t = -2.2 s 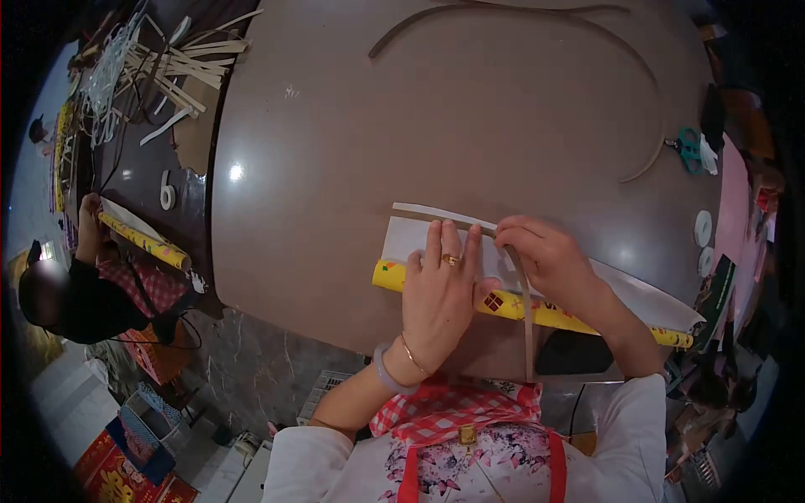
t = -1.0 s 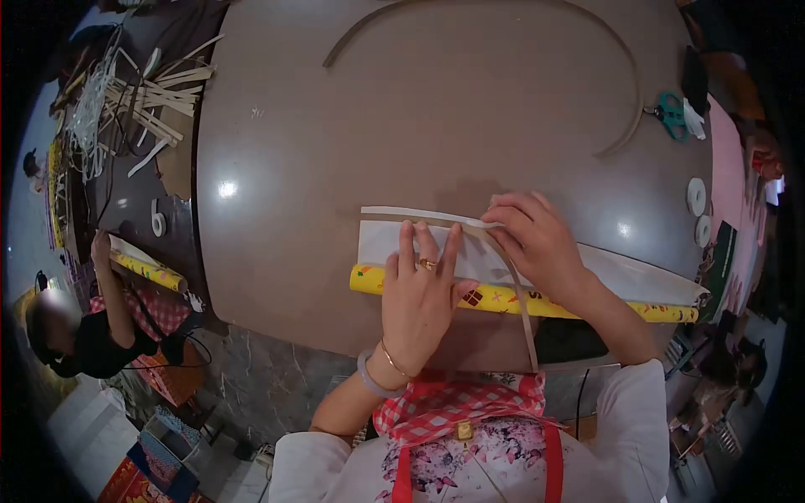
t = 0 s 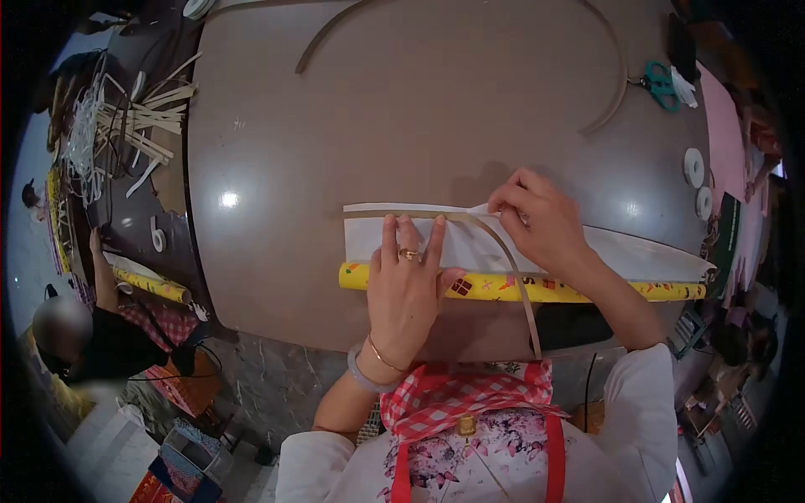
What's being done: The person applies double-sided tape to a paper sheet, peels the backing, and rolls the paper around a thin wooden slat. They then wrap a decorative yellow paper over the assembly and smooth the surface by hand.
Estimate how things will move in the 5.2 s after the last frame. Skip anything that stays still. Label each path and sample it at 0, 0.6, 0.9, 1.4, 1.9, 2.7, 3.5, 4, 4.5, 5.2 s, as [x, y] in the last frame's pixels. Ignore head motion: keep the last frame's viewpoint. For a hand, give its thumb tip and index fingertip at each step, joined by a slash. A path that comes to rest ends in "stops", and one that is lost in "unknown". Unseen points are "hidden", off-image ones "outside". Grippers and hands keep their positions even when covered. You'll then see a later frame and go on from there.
yellow patterned wrapping paper with white underside: [503, 275] [519, 280] [547, 282] [587, 252] [578, 246] [583, 243] [608, 267] [604, 267] [544, 245] [548, 274]
thin brown slat: [506, 250] [514, 262] [521, 283] [514, 315] [624, 280] [622, 240] [598, 211] [598, 216] [567, 236] [559, 240]
white tape backing strip: [482, 209] [507, 211] [483, 184] stops
left hand: [461, 269]/[439, 220] [456, 265]/[448, 221] [456, 267]/[445, 227] [441, 254]/[440, 218] [441, 255]/[436, 216] [444, 263]/[436, 220] [438, 256]/[430, 217] [437, 255]/[432, 218] [428, 270]/[419, 230] [429, 264]/[414, 226]
right hand: [506, 208]/[501, 209] [536, 216]/[531, 216] [591, 300]/[595, 295] [547, 366]/[556, 363] [696, 323]/[694, 310] [700, 259]/[706, 251] [707, 259]/[714, 251] [711, 278]/[709, 264] [696, 256]/[702, 242] [663, 331]/[682, 324]

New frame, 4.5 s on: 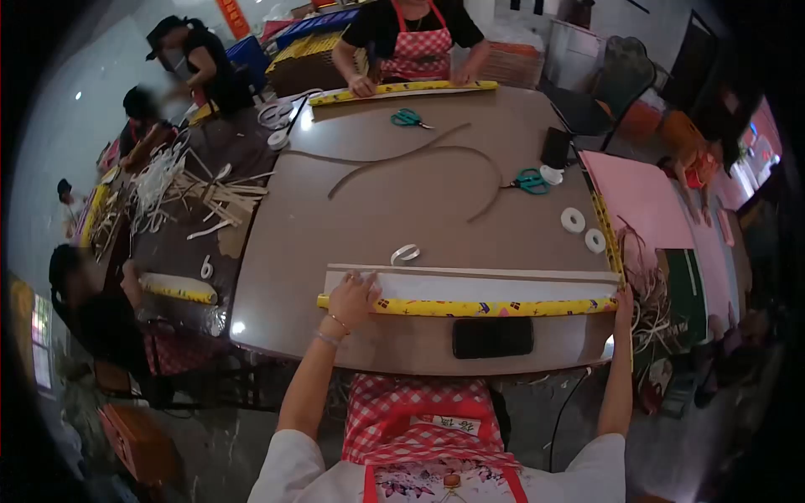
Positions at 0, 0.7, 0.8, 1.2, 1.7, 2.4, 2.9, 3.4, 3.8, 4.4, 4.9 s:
yellow patterned wrapping paper with white underside: [460, 298] [454, 299] [455, 298] [454, 300] [470, 299] [471, 300] [458, 298] [431, 294] [415, 282] [416, 286] [405, 288]
thin brown slat: [460, 273] [453, 273] [456, 272] [454, 275] [471, 277] [474, 275] [460, 273] [418, 269] [407, 260] [414, 265] [389, 269]
white tape backing strip: [405, 253] [405, 253] [405, 253] [405, 253] [405, 253] [405, 253] [405, 253] [397, 255] [400, 259] [400, 253] [384, 230]
right hand: [620, 291]/[626, 281] [575, 328]/[589, 313] [514, 381]/[512, 369] [449, 398]/[451, 389] [440, 399]/[443, 396] [436, 383]/[435, 386] [462, 327]/[466, 321] [396, 250]/[392, 243] [410, 255]/[402, 253] [419, 257]/[411, 256] [402, 277]/[390, 270]

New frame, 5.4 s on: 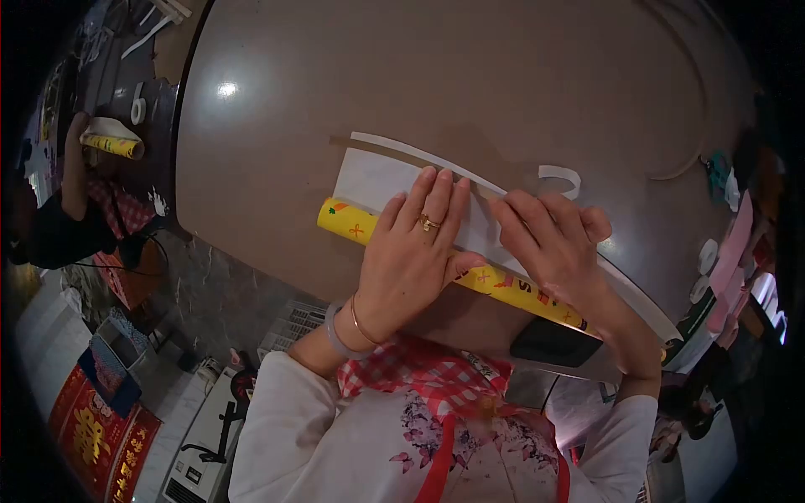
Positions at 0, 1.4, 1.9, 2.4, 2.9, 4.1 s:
yellow patterned wrapping paper with white underside: [507, 280] [505, 277] [506, 276] [508, 279] [515, 275] [541, 278]
thin brown slat: [491, 195] [490, 194] [489, 193] [501, 200] [528, 220] [548, 226]
white tape backing strip: [561, 175] [561, 175] [561, 175] [561, 175] [546, 210] [570, 211]
left hand: [486, 261]/[459, 181] [488, 257]/[465, 185] [487, 261]/[473, 194] [494, 266]/[489, 199] [496, 270]/[488, 200] [512, 284]/[506, 202]
right hand: [514, 229]/[504, 209] [518, 219]/[510, 207] [520, 222]/[514, 207] [529, 240]/[510, 204] [542, 224]/[540, 201] [553, 210]/[560, 211]

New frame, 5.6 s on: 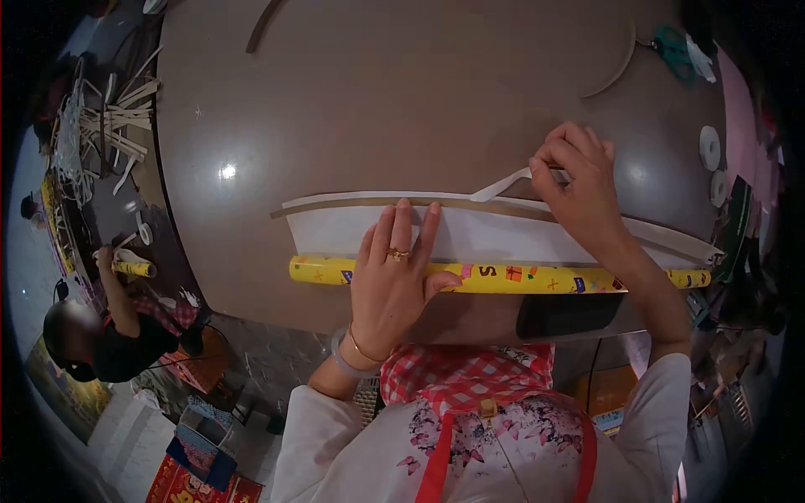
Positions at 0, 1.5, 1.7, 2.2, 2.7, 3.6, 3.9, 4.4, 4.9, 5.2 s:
yellow patterned wrapping paper with white underside: [501, 260] [519, 263] [518, 262] [522, 263] [527, 264] [527, 263] [528, 263] [532, 265] [542, 267] [543, 265]
thin brown slat: [503, 209] [527, 211] [525, 209] [531, 211] [535, 212] [535, 210] [536, 210] [540, 211] [551, 213] [550, 212]
white tape backing strip: [509, 181] [539, 178] [541, 177] [558, 180] [569, 184] [571, 183] [571, 183] [582, 182] [595, 185] [599, 185]
left hand: [462, 280]/[436, 208] [486, 282]/[457, 208] [485, 281]/[457, 208] [484, 275]/[459, 209] [504, 279]/[475, 205] [512, 278]/[492, 208] [512, 278]/[493, 209] [522, 277]/[497, 209] [538, 276]/[528, 205] [537, 276]/[527, 208]
right hand: [536, 167]/[543, 168] [571, 156]/[578, 161] [576, 154]/[583, 158] [597, 160]/[602, 164] [617, 164]/[620, 166] [617, 161]/[621, 162] [617, 160]/[621, 161] [634, 162]/[635, 161] [645, 168]/[647, 167] [650, 168]/[650, 167]

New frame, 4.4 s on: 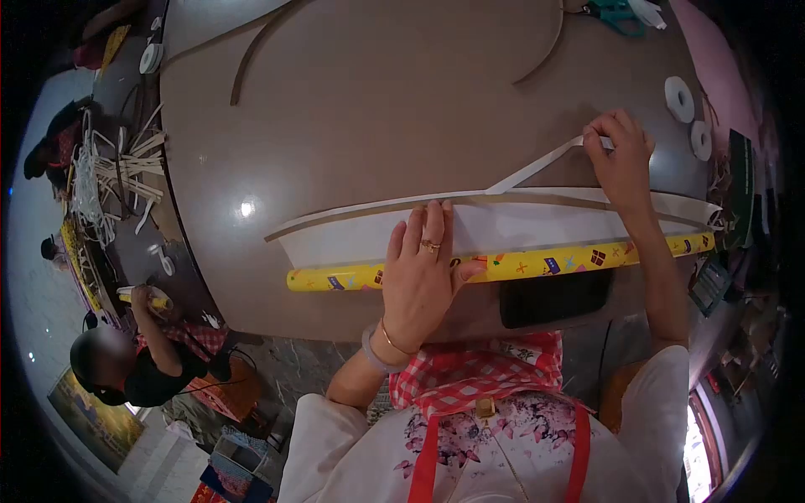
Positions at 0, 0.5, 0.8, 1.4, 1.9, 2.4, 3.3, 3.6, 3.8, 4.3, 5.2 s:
yellow patterned wrapping paper with white underside: [492, 250] [502, 251] [505, 250] [510, 248] [512, 247] [517, 246] [537, 247] [541, 244] [539, 244] [543, 244] [554, 240]
thin brown slat: [491, 199] [502, 199] [503, 198] [510, 198] [514, 197] [519, 197] [533, 199] [541, 199] [539, 198] [547, 196] [551, 194]
white tape backing strip: [537, 165] [552, 164] [555, 163] [575, 168] [592, 171] [598, 170] [616, 172] [616, 168] [618, 170] [617, 174] [624, 178]
left hand: [484, 264]/[449, 204] [501, 261]/[476, 195] [500, 261]/[478, 198] [520, 265]/[491, 201] [522, 266]/[500, 203] [527, 263]/[502, 207] [544, 259]/[526, 203] [542, 259]/[528, 207] [542, 259]/[528, 205] [556, 258]/[538, 191] [569, 257]/[546, 197]
right hand: [588, 132]/[590, 131] [604, 135]/[607, 135] [609, 135]/[611, 134] [633, 145]/[635, 145] [653, 152]/[655, 153] [663, 151]/[664, 152] [675, 163]/[675, 164] [680, 158]/[679, 163] [682, 160]/[682, 163] [683, 162]/[683, 163] [688, 167]/[688, 169]

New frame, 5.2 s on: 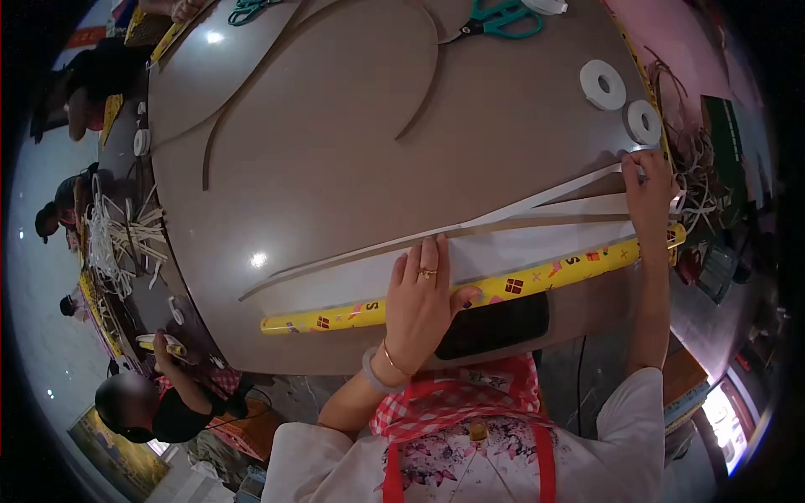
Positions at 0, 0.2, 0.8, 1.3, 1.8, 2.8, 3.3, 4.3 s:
yellow patterned wrapping paper with white underside: [455, 277] [465, 276] [466, 273] [472, 273] [479, 271] [508, 265] [513, 263] [527, 262]
thin brown slat: [447, 234] [448, 235] [454, 233] [462, 229] [467, 229] [499, 223] [502, 221] [520, 218]
white tape backing strip: [553, 192] [554, 193] [567, 194] [588, 193] [590, 191] [612, 189] [612, 187] [617, 182]
left hand: [477, 290]/[440, 237] [486, 293]/[452, 236] [486, 294]/[455, 234] [503, 302]/[458, 233] [505, 300]/[471, 233] [529, 297]/[496, 227] [531, 292]/[504, 226] [533, 275]/[519, 220]
right hand: [627, 158]/[630, 160] [628, 159]/[631, 159] [640, 161]/[641, 164] [660, 165]/[661, 163] [662, 162]/[664, 160] [684, 164]/[687, 161] [691, 161]/[693, 156] [691, 165]/[695, 164]

